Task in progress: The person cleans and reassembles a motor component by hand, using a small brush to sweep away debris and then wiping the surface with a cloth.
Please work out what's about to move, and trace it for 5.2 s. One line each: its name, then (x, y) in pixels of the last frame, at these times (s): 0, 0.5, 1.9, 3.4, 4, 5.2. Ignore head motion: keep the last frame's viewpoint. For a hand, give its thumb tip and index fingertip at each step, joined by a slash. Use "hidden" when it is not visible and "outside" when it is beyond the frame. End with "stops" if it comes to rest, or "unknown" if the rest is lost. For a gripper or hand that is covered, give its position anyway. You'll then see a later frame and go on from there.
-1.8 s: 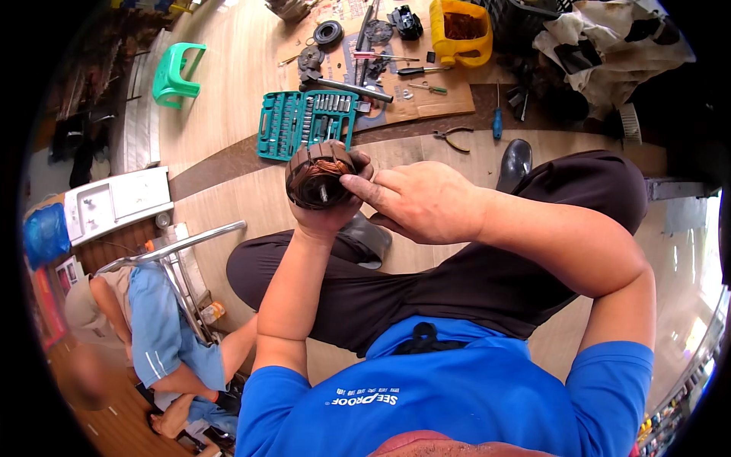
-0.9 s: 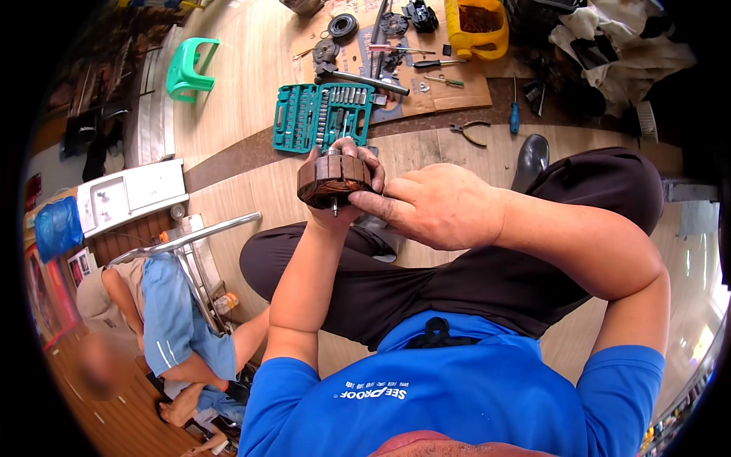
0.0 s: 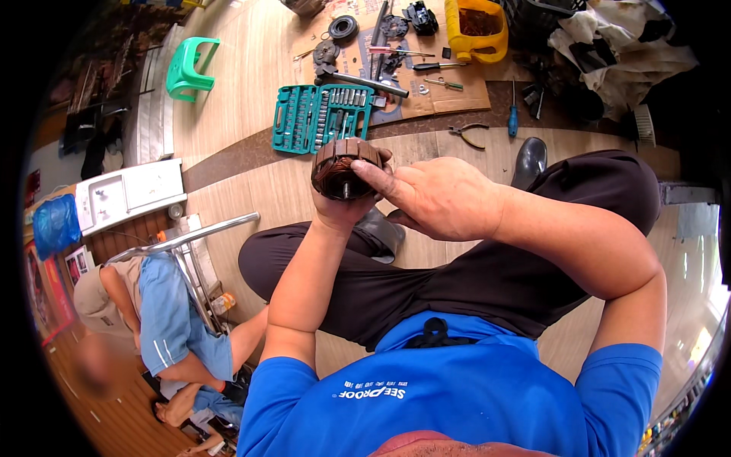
copper-wound motor armature: (345, 170) (342, 172) (372, 166) (367, 180) (368, 185) (362, 179)
left hand: (312, 149)/(362, 141) (319, 152)/(355, 145) (345, 152)/(365, 138) (350, 184)/(350, 163) (356, 189)/(351, 169) (333, 160)/(356, 148)
right hand: (405, 216)/(360, 159) (403, 217)/(357, 169) (387, 174)/(398, 183) (397, 198)/(409, 198) (401, 196)/(414, 198) (394, 193)/(402, 188)

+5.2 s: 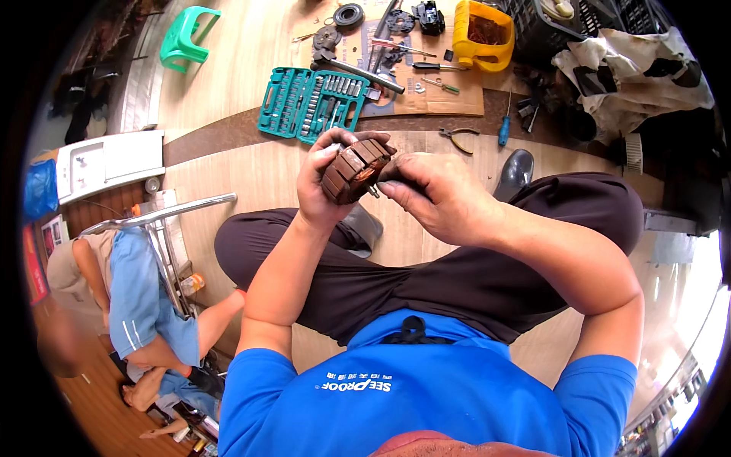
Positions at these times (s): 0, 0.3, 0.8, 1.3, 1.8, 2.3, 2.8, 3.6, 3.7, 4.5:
copper-wound motor armature: (355, 171) (350, 164) (347, 166) (346, 166) (371, 164) (370, 168) (377, 175) (373, 155) stops
left hand: (327, 148)/(353, 138) (321, 141)/(349, 126) (314, 139)/(355, 125) (316, 140)/(352, 127) (347, 145)/(359, 134) (356, 154)/(355, 131) (362, 149)/(368, 119) (345, 129)/(377, 126) (345, 129)/(377, 126) (339, 131)/(375, 125)
right hand: (388, 190)/(396, 185) (391, 188)/(399, 178) (389, 189)/(402, 180) (390, 190)/(401, 182) (401, 172)/(410, 168) (401, 162)/(390, 168) (398, 162)/(390, 170) (408, 137)/(388, 151) (408, 135)/(388, 152) (420, 123)/(383, 151)

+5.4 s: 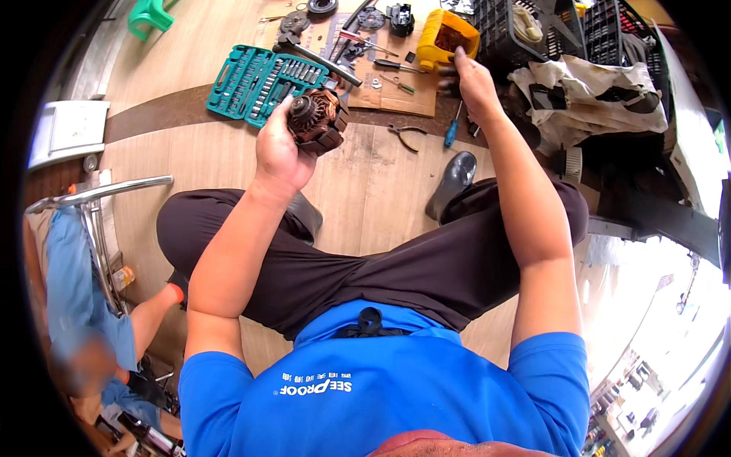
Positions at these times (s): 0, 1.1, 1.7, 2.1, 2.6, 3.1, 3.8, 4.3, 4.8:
copper-wound motor armature: (318, 121) (299, 114) (286, 90) (294, 100) (303, 105) (307, 108) (306, 109) (286, 105) (290, 110)
small dark-handled pliers: (404, 135) (403, 135) (379, 42) (345, 148) (352, 149) (353, 155) (340, 144) (376, 151) (393, 155)
left hand: (288, 98)/(323, 91) (267, 103)/(286, 90) (254, 83)/(271, 68) (264, 88)/(280, 74) (275, 91)/(288, 77) (285, 95)/(295, 75) (278, 95)/(292, 76) (259, 90)/(282, 78) (263, 95)/(286, 82)
right hand: (456, 55)/(444, 68) (407, 146)/(413, 137) (419, 43)/(375, 29) (343, 149)/(339, 156) (347, 131)/(342, 158) (350, 135)/(344, 166) (343, 143)/(345, 171) (366, 128)/(371, 134) (377, 124)/(395, 119)

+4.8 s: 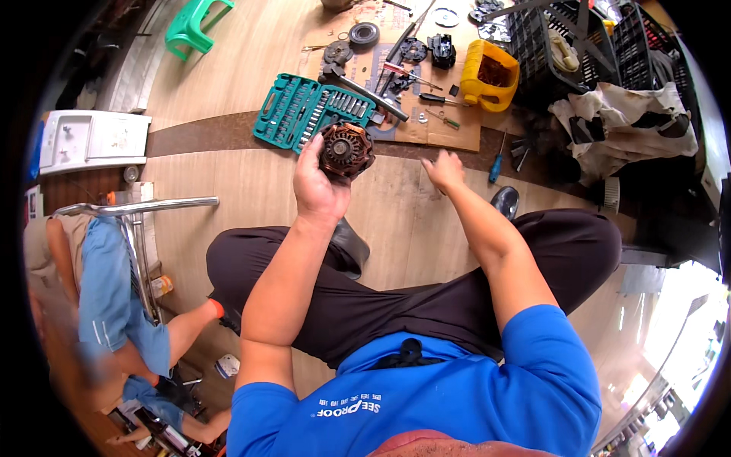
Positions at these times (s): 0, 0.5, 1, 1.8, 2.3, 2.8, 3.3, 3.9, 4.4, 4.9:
copper-wound motor armature: (345, 151) (362, 148) (382, 163) (375, 166) (369, 167) (360, 167) (345, 160) (362, 185) (377, 198) (378, 185)
left hand: (318, 135)/(341, 123) (332, 132)/(350, 121) (360, 141)/(372, 136) (351, 144)/(372, 138) (343, 143)/(365, 136) (333, 141)/(369, 136) (322, 142)/(361, 135) (328, 146)/(368, 139) (362, 166)/(384, 157) (368, 149)/(382, 144)
right hand: (426, 158)/(443, 153) (399, 155)/(398, 147) (416, 183)/(416, 175) (411, 186)/(410, 177) (416, 166)/(416, 156) (408, 161)/(409, 145) (420, 159)/(408, 138) (412, 191)/(413, 174) (412, 193)/(423, 186) (428, 180)/(437, 182)

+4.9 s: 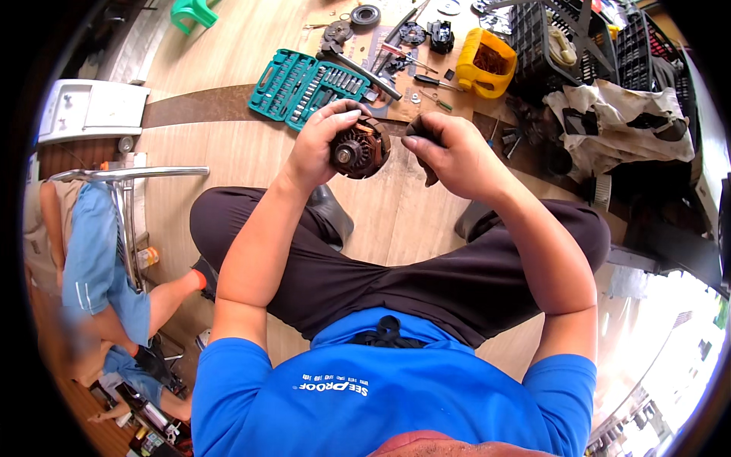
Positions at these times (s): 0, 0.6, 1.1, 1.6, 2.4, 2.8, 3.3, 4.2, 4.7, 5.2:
copper-wound motor armature: (359, 149) (341, 127) (303, 109) (283, 113) (289, 114) (315, 119) (356, 137) (342, 145) (317, 143) (327, 140)
left hand: (351, 112)/(366, 110) (331, 97)/(344, 98) (282, 84)/(299, 80) (254, 89)/(289, 75) (265, 89)/(298, 80) (300, 90)/(319, 80) (344, 109)/(360, 102) (322, 110)/(350, 105) (287, 104)/(329, 99) (320, 105)/(340, 103)
right hand: (407, 143)/(416, 147) (402, 188)/(423, 187) (420, 160)/(432, 156) (426, 120)/(431, 117) (486, 102)/(496, 96) (506, 75)/(509, 76) (397, 139)/(393, 124) (418, 137)/(412, 129) (443, 126)/(444, 119) (472, 139)/(474, 93)

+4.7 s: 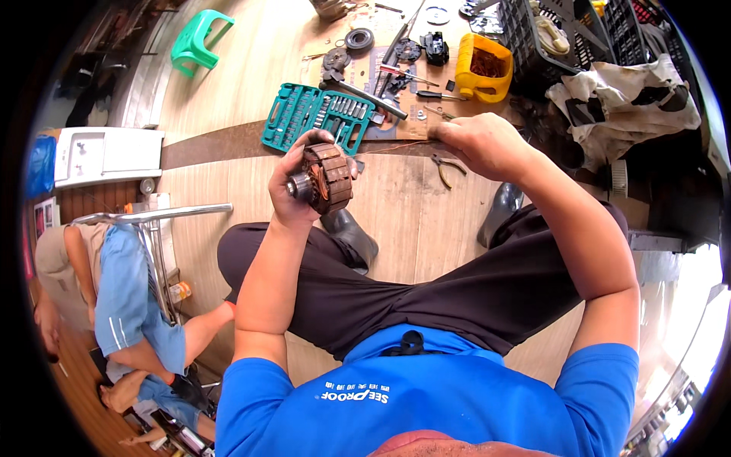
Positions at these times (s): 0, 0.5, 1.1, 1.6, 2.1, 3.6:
copper-wound motor armature: (323, 179) (333, 175) (375, 161) (365, 149) (379, 154) (339, 152)
left hand: (289, 147)/(329, 136) (321, 143)/(340, 138) (348, 137)/(368, 133) (337, 130)/(362, 122) (354, 136)/(377, 127) (306, 143)/(335, 125)
right hand: (442, 145)/(443, 137) (474, 151)/(469, 105) (386, 186)/(383, 149) (382, 172)/(387, 146) (418, 157)/(426, 155) (458, 111)/(472, 108)

